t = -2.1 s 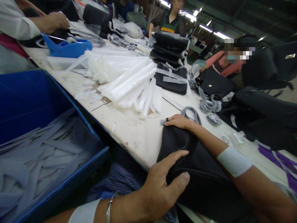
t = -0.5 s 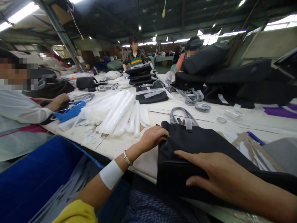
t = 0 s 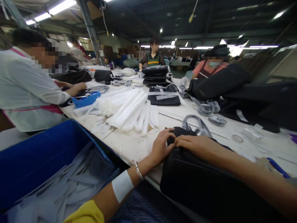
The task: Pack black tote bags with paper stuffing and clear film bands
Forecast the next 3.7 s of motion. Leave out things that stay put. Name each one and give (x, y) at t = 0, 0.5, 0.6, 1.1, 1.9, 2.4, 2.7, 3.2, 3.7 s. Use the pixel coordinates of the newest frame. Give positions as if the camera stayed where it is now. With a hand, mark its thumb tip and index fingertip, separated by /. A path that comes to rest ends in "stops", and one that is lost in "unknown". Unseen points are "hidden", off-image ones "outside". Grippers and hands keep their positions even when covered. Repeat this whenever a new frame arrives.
black tote bag: (209, 180) (198, 175) (199, 176) (202, 178) (202, 180) (203, 169) (203, 168) (205, 169) (210, 174)
left hand: (175, 144)/(175, 138) (182, 159)/(183, 145) (180, 152)/(180, 142) (177, 140)/(179, 138) (177, 152)/(180, 146) (179, 153)/(181, 149) (179, 154)/(182, 149) (180, 154)/(183, 149) (176, 152)/(180, 152)
right hand: (187, 148)/(175, 149) (188, 146)/(179, 148) (188, 146)/(178, 148) (192, 149)/(180, 148) (183, 143)/(172, 143) (178, 138)/(171, 141) (181, 143)/(173, 141) (182, 147)/(176, 145) (171, 143)/(172, 143)

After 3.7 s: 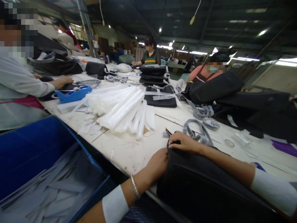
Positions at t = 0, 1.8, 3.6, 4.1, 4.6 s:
black tote bag: (209, 183) (220, 194) (201, 175) (195, 163) (197, 163)
left hand: (173, 158)/(176, 157) (174, 167)/(168, 168) (194, 180)/(194, 162) (192, 179)/(193, 160) (190, 177)/(191, 161)
right hand: (168, 148)/(170, 148) (201, 151)/(190, 145) unknown

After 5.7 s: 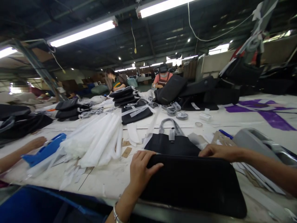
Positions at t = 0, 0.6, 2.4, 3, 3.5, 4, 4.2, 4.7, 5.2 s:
black tote bag: (188, 173) (180, 169) (176, 164) (179, 170) (176, 158) (155, 125) (158, 143) (173, 162) (179, 167)
translucent white film band: (149, 133) (149, 139) hidden hidden hidden (144, 51) (102, 106) (113, 129) (122, 147)
left hand: (161, 163)/(156, 155) (145, 166)/(142, 154) (155, 172)/(158, 158) (156, 168)/(155, 155) (153, 163)/(161, 151) (164, 140)/(156, 123) (160, 147)/(163, 135) (183, 180)/(186, 172) (124, 163)/(127, 175)
right hand: (202, 161)/(201, 166) (211, 163)/(208, 159) (245, 158)/(244, 155) (229, 169)/(214, 169) unknown

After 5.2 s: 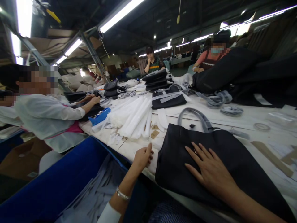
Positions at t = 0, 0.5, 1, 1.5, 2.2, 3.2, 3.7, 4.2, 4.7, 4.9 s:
black tote bag: (213, 167) (212, 165) (209, 165) (201, 167) (199, 162) (199, 161) (202, 168) (203, 171) (204, 165) (205, 167)
translucent white film band: (152, 128) (156, 143) (149, 140) (178, 148) (175, 147) (175, 147) (174, 146) (184, 144) (205, 157) (216, 163)
left hand: (153, 142)/(153, 152) (152, 139)/(152, 141) (146, 134)/(144, 130) (190, 154)/(195, 149) (190, 155)/(192, 150) (190, 154)/(192, 149) (190, 153)/(194, 150) (180, 146)/(181, 145) (163, 138)/(165, 135) (182, 143)/(183, 142)
right hand: (187, 164)/(186, 147) (186, 164)/(185, 147) (186, 164)/(186, 147) (210, 164)/(202, 154) (282, 168)/(274, 167) unknown

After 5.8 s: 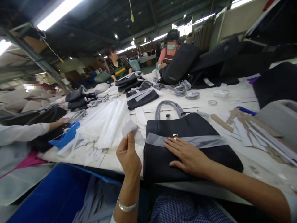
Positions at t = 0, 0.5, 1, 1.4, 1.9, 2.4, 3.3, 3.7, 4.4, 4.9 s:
translucent white film band: (183, 142) (181, 142) (181, 143) (183, 143) (187, 143) (187, 144) (182, 141) (179, 141) (176, 145) (176, 144)
left hand: (132, 134)/(132, 131) (127, 136)/(128, 133) (129, 135)/(129, 132) (168, 140)/(171, 138) (159, 137)/(162, 133) (182, 150)/(181, 135) (149, 146)/(148, 131) (147, 146)/(148, 132) (147, 146)/(155, 135) (149, 147)/(152, 134)
right hand: (170, 163)/(163, 144) (164, 148)/(157, 148) (160, 167)/(151, 151) (161, 166)/(153, 155) (162, 157)/(154, 154) (165, 152)/(158, 148) (167, 140)/(163, 143) (169, 134)/(168, 136) (185, 143)/(186, 146) (188, 143)/(187, 145)

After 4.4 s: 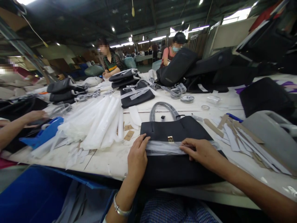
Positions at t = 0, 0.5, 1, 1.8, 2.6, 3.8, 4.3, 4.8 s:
translucent white film band: (172, 149) (172, 148) (172, 149) (171, 153) (173, 153) (177, 154) (177, 154) (174, 149)
left hand: (141, 149)/(150, 137) (142, 149)/(147, 136) (140, 151)/(142, 147) (146, 157)/(138, 144) (146, 155)/(136, 141) (161, 163)/(171, 154) (163, 164)/(173, 153) (155, 158)/(156, 146)
right hand: (181, 147)/(181, 150) (184, 147)/(183, 149) (186, 152)/(184, 151) (188, 158)/(185, 155) (189, 158)/(187, 156) (215, 150)/(213, 138) (210, 154)/(210, 137) (187, 155)/(175, 150)

